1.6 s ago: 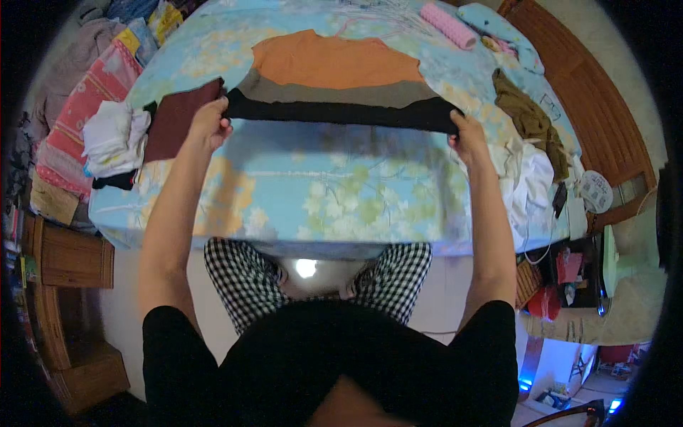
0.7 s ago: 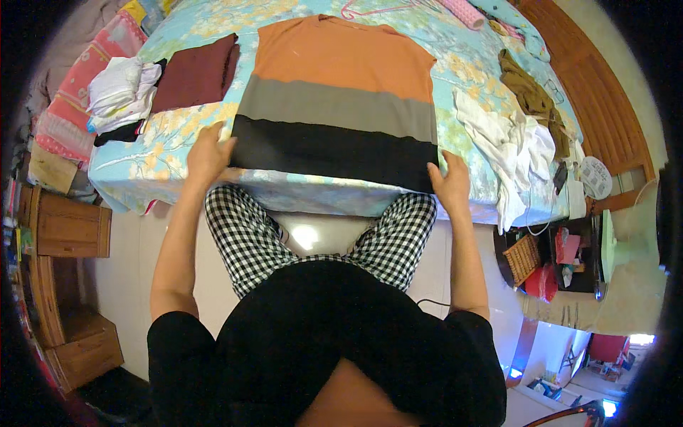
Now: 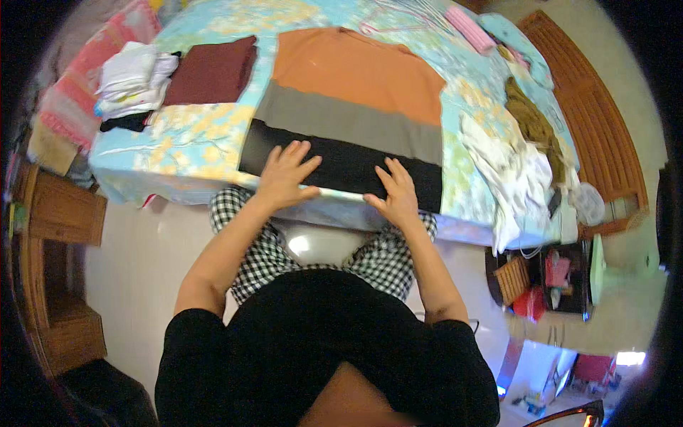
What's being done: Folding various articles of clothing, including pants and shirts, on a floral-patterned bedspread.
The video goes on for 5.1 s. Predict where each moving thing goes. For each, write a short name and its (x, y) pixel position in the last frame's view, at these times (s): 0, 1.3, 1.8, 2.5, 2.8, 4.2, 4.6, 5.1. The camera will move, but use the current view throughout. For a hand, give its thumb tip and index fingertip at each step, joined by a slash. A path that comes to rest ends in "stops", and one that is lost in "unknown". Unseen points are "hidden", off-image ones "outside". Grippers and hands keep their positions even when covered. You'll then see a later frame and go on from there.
orange, gray and black striped shirt: (350, 101) (350, 101) (352, 102) (344, 154) (340, 160) outside (359, 84) (351, 107)
left hand: (314, 188)/(315, 156) (391, 210)/(404, 172) (416, 184)/(421, 174) (317, 278)/(346, 265) (273, 277)/(305, 260) outside (238, 95)/(243, 92) (220, 133)/(223, 131)
right hand: (369, 196)/(381, 169) (434, 183)/(434, 181) (445, 170)/(431, 164) (438, 137)/(428, 132) (461, 150)/(452, 148) (572, 37)/(556, 22) (460, 154)/(455, 148) (454, 206)/(454, 192)

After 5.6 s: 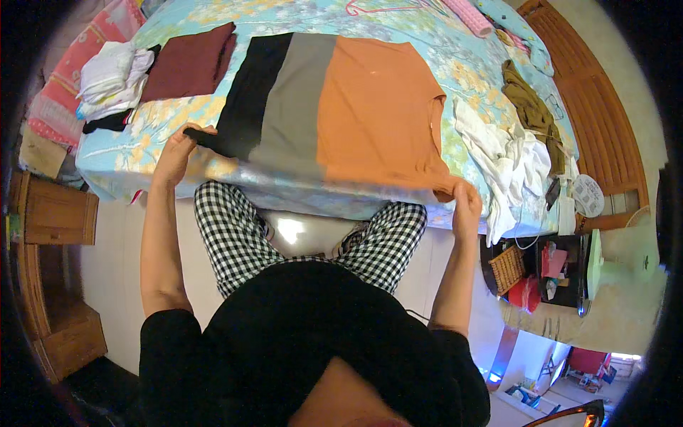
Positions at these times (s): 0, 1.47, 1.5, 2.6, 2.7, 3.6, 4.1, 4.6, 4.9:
orange, gray and black striped shirt: (333, 105) (349, 103) (349, 103) (351, 108) (346, 107) (330, 104) (336, 104) (331, 105) (333, 98)
left hand: (196, 133)/(204, 133) (222, 107)/(221, 100) (222, 108)/(220, 101) (212, 107)/(212, 100) (211, 108)/(211, 102) (215, 115)/(215, 103) (307, 144)/(311, 122) stops
right hand: (455, 185)/(449, 177) (459, 157)/(459, 163) (464, 158)/(463, 163) (465, 173)/(466, 169) (448, 162)/(451, 159) (445, 158)/(452, 157) (397, 115)/(397, 112) (404, 111)/(408, 110) (352, 141)/(356, 126)

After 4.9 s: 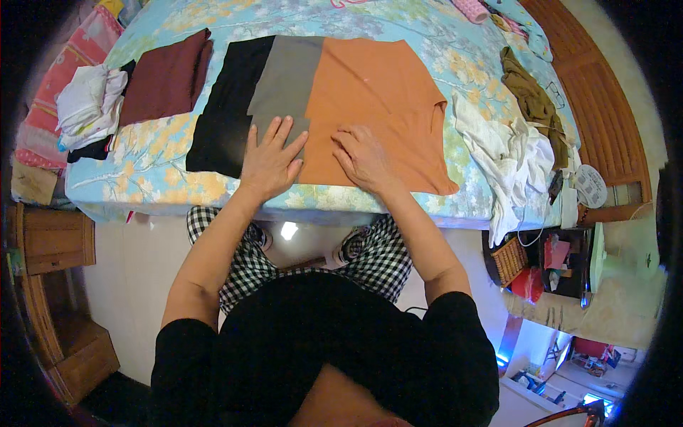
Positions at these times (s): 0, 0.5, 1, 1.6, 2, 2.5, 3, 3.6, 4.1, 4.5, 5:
orange, gray and black striped shirt: (318, 107) (318, 107) (318, 107) (317, 118) (318, 120) (316, 131) (316, 130) (321, 132) (316, 134) (315, 134) (331, 131)
left hand: (298, 159)/(304, 132) (287, 146)/(281, 115) (271, 72)/(264, 53) (249, 55)/(250, 46) (204, 56)/(206, 50) (191, 121)/(197, 116) (193, 90)/(196, 88) (217, 72)/(209, 75) (215, 68)/(205, 64) (220, 129)/(231, 119) (258, 145)/(258, 114)
right hand: (344, 150)/(348, 133) (370, 140)/(392, 112) (389, 90)/(401, 75) (415, 65)/(415, 61) (449, 84)/(444, 78) (422, 159)/(417, 154) (388, 114)/(393, 99) (385, 122)/(398, 104) (383, 122)/(397, 105) (378, 122)/(393, 104) (364, 119)/(387, 98)

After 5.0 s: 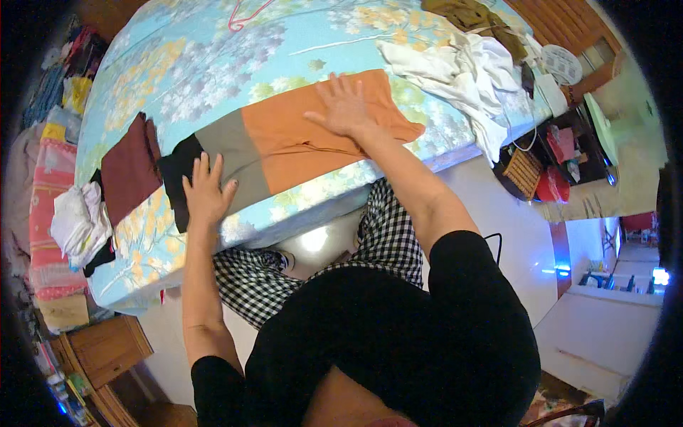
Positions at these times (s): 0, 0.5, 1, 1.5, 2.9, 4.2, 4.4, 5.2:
orange, gray and black striped shirt: (286, 139) (286, 139) (281, 133) (278, 129) (342, 119) (271, 132) (268, 133) (277, 133)
left hand: (230, 183)/(217, 158) (236, 177)/(221, 153) (209, 174)/(189, 155) (185, 184)/(175, 184) (279, 127)/(262, 122) (313, 180)/(315, 158) (312, 181)/(303, 152) (221, 146)/(203, 159)
right hand: (310, 112)/(321, 82) (342, 95)/(357, 72) (277, 176)/(273, 137) (296, 157)/(291, 138) (431, 123)/(436, 112) (436, 123)/(440, 112) (436, 121)/(440, 110) (441, 120)/(446, 109)

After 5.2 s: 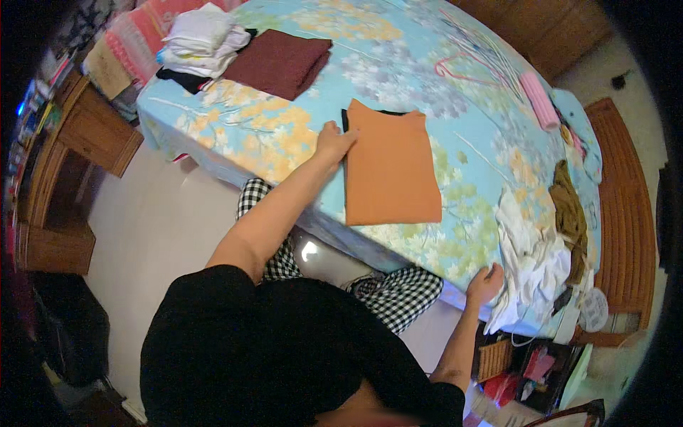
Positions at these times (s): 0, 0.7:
orange, gray and black striped shirt: (391, 165) (395, 146)
left hand: (353, 130)/(329, 121) (403, 108)/(407, 106)
right hand: (486, 269)/(496, 265) (464, 247)/(478, 241)

